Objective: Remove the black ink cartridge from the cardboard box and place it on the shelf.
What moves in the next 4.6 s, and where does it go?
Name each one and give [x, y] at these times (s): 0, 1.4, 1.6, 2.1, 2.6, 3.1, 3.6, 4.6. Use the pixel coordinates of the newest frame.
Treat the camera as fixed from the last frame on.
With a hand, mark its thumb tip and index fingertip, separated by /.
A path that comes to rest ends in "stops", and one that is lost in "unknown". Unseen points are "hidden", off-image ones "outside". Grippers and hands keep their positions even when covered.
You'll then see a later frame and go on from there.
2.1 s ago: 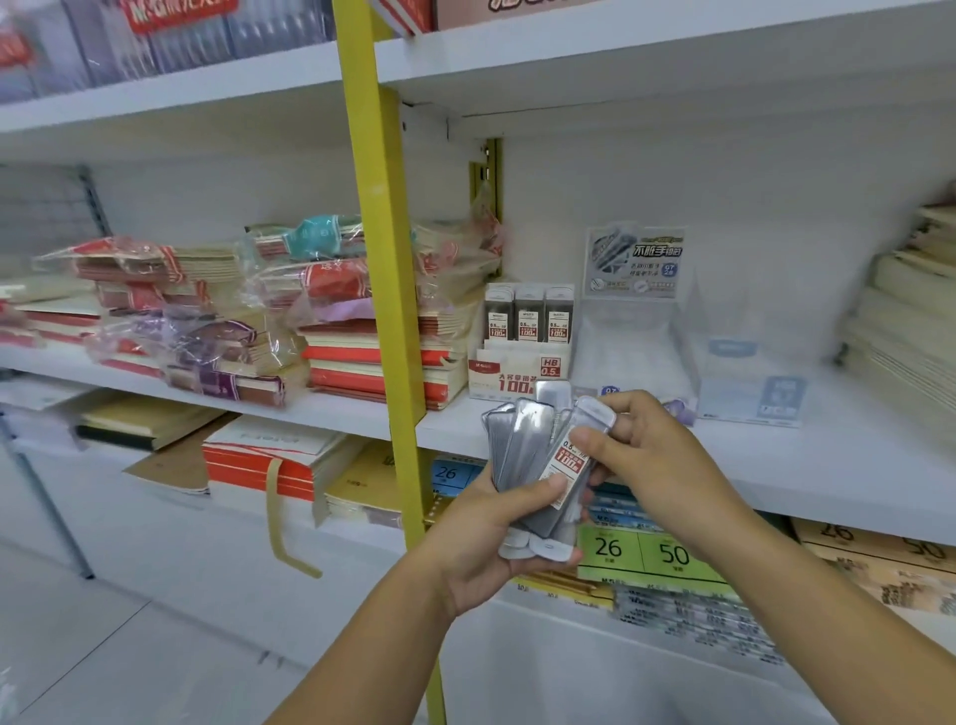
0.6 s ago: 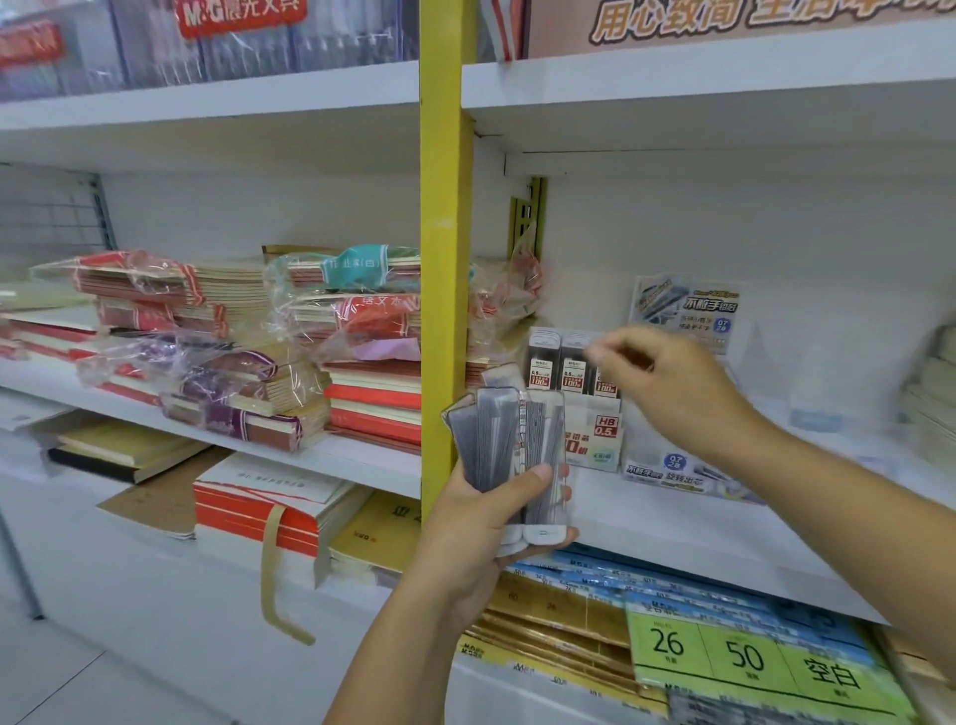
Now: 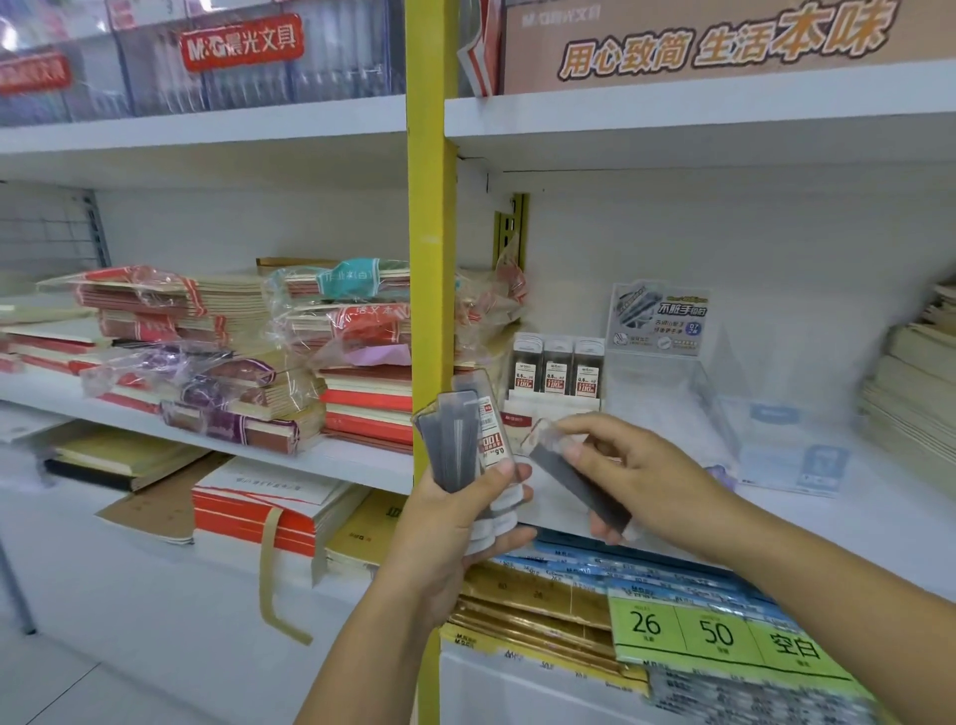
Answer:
bunch of black refill cases: [469, 456] [466, 437] [465, 437] [475, 447] [448, 445] [431, 437] [434, 441] [483, 461]
black refill case: [578, 478] [585, 369] [586, 370] [574, 371] stops
black refill case: hidden [489, 428] [487, 426] [519, 433] [551, 486] [567, 357] [528, 369] [518, 371]
left hand: [519, 466]/[505, 452] [514, 451]/[490, 435] [510, 457]/[492, 444] [532, 465]/[528, 464] [506, 454]/[495, 445] [484, 441]/[474, 446] [483, 455]/[464, 446] [532, 488]/[523, 472]
right hand: [560, 444]/[543, 431] [587, 348]/[564, 318] [589, 351]/[591, 337] [517, 415]/[519, 377] [527, 454]/[503, 416] [579, 354]/[602, 327] [522, 360]/[526, 334] [537, 436]/[532, 402]

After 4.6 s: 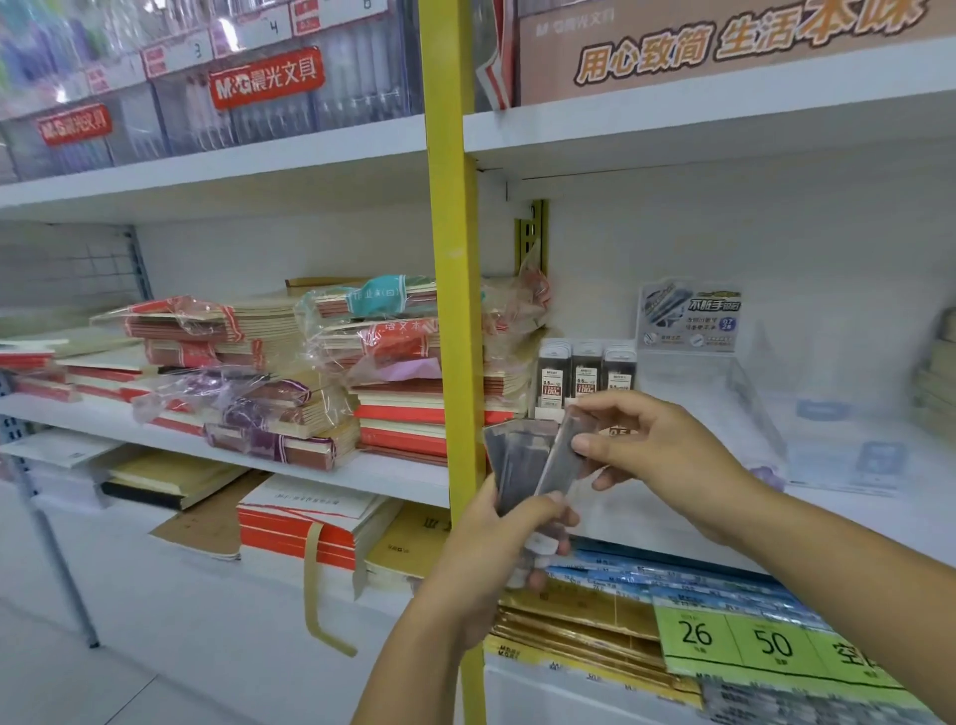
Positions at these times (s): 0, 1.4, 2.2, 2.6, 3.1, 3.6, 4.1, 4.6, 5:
bunch of black refill cases: [520, 471] [463, 454] [495, 455] [515, 454] [498, 456] [469, 444] [459, 446] [459, 446] [483, 454]
black refill case: [562, 460] [573, 334] [579, 372] stops
black refill case: hidden hidden [515, 457] [563, 484] [591, 471] [575, 474] [562, 356] [552, 382] [552, 379]
black refill case: hidden hidden hidden [554, 443] [529, 448] [495, 440] [489, 438] [487, 441] [547, 461]
left hand: [572, 497]/[561, 480] [486, 455]/[497, 451] [532, 462]/[528, 453] [541, 466]/[553, 454] [519, 468]/[525, 452] [493, 445]/[492, 427] [479, 445]/[479, 428] [481, 445]/[478, 430] [530, 459]/[532, 448]
right hand: [573, 443]/[566, 409] [572, 327]/[574, 284] [541, 394]/[529, 389] [586, 450]/[575, 435] [612, 465]/[610, 444] [588, 495]/[545, 401] [559, 349]/[567, 307] [559, 359]/[555, 341] [540, 447]/[524, 418]

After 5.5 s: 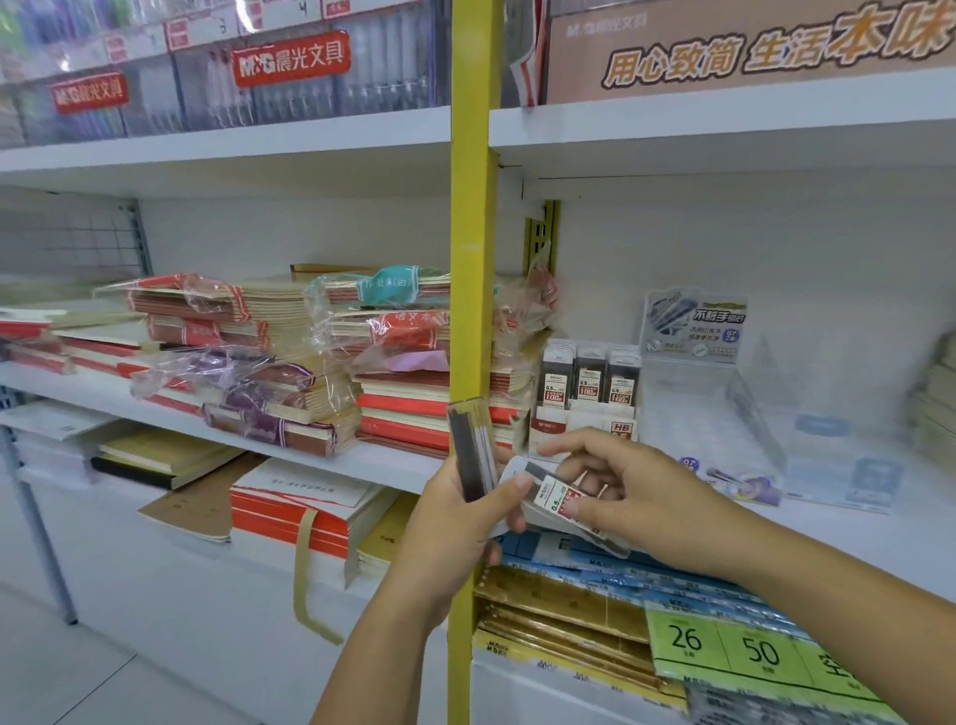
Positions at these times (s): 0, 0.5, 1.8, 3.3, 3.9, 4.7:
bunch of black refill cases: [474, 451] [481, 446] [577, 493] hidden hidden hidden
black refill case: [566, 505] [563, 355] [595, 380] hidden hidden hidden
left hand: [527, 466]/[519, 456] [493, 464]/[497, 443] [561, 486]/[537, 453] [610, 558]/[605, 516] outside outside
right hand: [559, 500]/[532, 447] [565, 341]/[572, 308] [601, 512]/[591, 472] [674, 493]/[650, 473] outside outside

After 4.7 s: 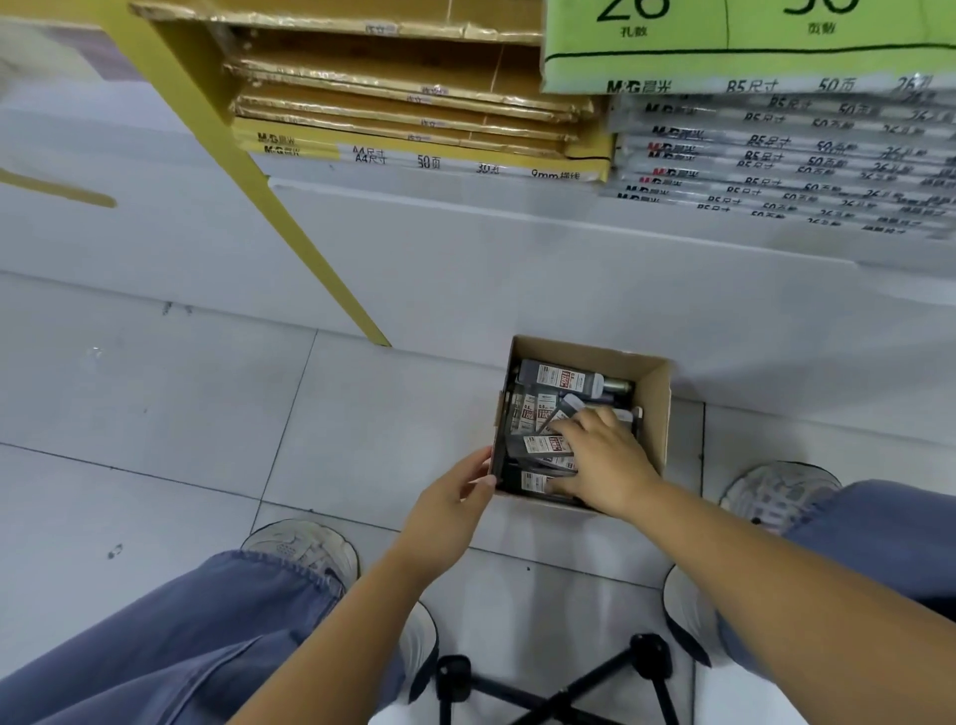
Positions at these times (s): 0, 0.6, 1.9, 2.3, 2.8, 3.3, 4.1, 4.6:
bunch of black refill cases: [544, 445] [542, 460] [562, 438] [556, 450] [550, 454] [561, 442] [530, 360] outside
black refill case: hidden hidden hidden hidden hidden hidden [631, 391] outside
left hand: [491, 473]/[507, 443] [490, 473]/[504, 443] [489, 471]/[499, 443] [493, 469]/[498, 442] [492, 470]/[502, 444] [495, 469]/[486, 434] [543, 341]/[561, 320] unknown
right hand: [542, 483]/[548, 416] [547, 491]/[554, 460] [557, 457]/[558, 415] [556, 445]/[559, 429] [551, 484]/[551, 441] [561, 452]/[564, 412] [568, 361]/[560, 318] unknown

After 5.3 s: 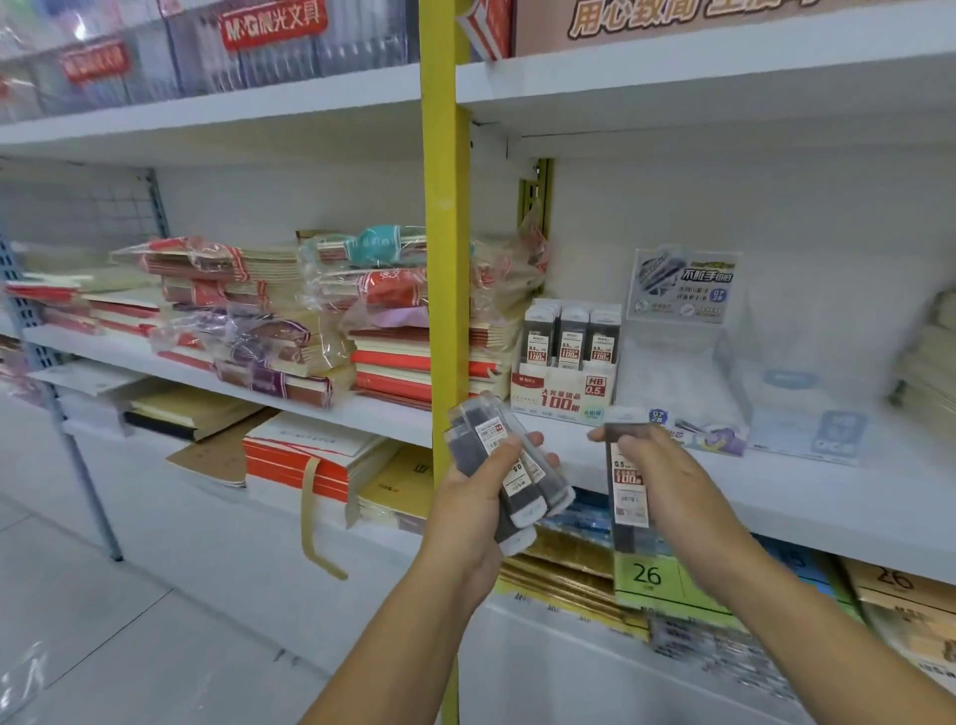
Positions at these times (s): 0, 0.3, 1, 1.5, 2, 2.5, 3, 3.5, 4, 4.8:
bunch of black refill cases: [508, 471] [472, 421] [489, 427] [508, 442] [476, 434] [477, 435] [472, 430] [496, 444] [511, 446] [461, 435]
black refill case: [629, 490] [589, 302] [568, 341] [568, 341] [568, 341] hidden hidden hidden hidden hidden
black refill case: hidden hidden hidden [553, 416] [566, 404] [594, 301] [569, 342] [565, 337] [565, 337] hidden
black refill case: hidden hidden hidden hidden hidden hidden hidden [528, 434] [558, 452] [568, 332]
left hand: [520, 441]/[534, 434] [486, 392]/[495, 385] [497, 401]/[505, 390] [532, 416]/[542, 411] [496, 406]/[504, 399] [491, 406]/[497, 400] [486, 403]/[495, 394] [513, 418]/[529, 413] [543, 424]/[543, 413] [481, 401]/[487, 403]
right hand: [619, 430]/[585, 429] [585, 281]/[592, 251] [581, 320]/[574, 308] [563, 433]/[560, 407] [591, 417]/[576, 391] [599, 289]/[613, 255] [575, 328]/[571, 301] [546, 451]/[542, 447] [544, 396]/[540, 365] [573, 313]/[568, 296]

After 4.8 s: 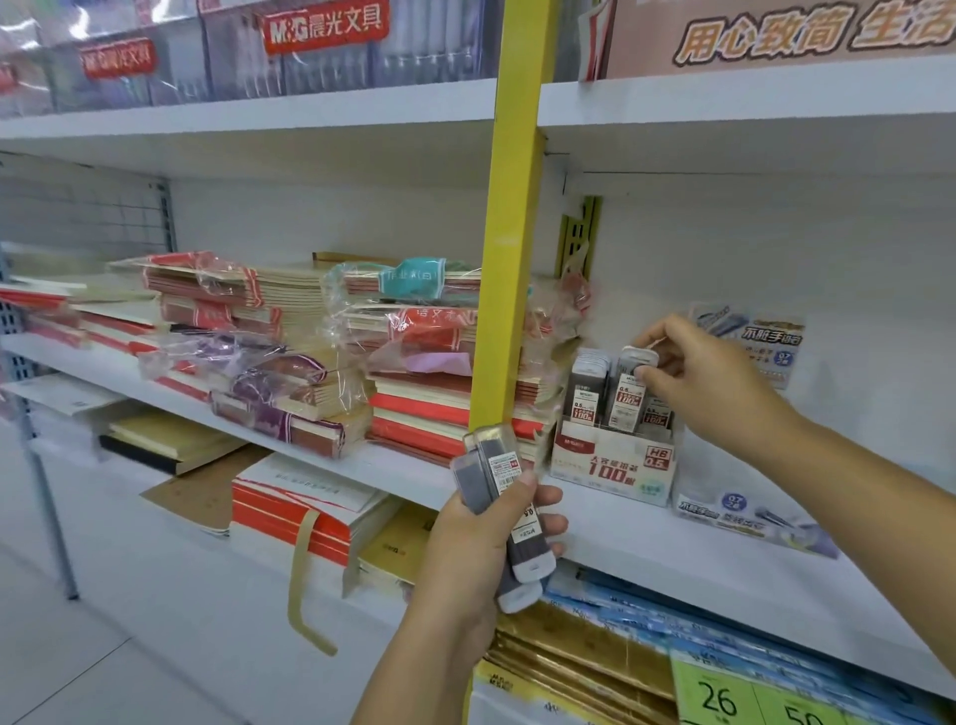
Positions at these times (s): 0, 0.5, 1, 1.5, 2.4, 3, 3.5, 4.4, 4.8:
bunch of black refill cases: [505, 513] [555, 533] [514, 535] [537, 524] [568, 535] [551, 562] [557, 500] [540, 526] [565, 527]
black refill case: hidden [581, 519] [618, 508] [708, 362] [668, 407] [668, 407] [668, 407] hidden hidden
black refill case: hidden hidden hidden hidden [589, 517] [650, 499] [659, 552] [666, 406] [665, 408]
left hand: [532, 472]/[536, 473] [615, 503]/[605, 492] [573, 507]/[560, 498] [564, 471]/[568, 510] [598, 492]/[602, 492] [619, 531]/[602, 511] [609, 497]/[612, 482] [548, 465]/[562, 461] [560, 473]/[556, 450]
right hand: [634, 370]/[631, 351] [614, 449]/[599, 433] [665, 514]/[656, 485] [707, 356]/[747, 309] [683, 406]/[666, 399] [690, 480]/[698, 438] [637, 537]/[629, 470] [662, 387]/[669, 370] [688, 410]/[671, 379]

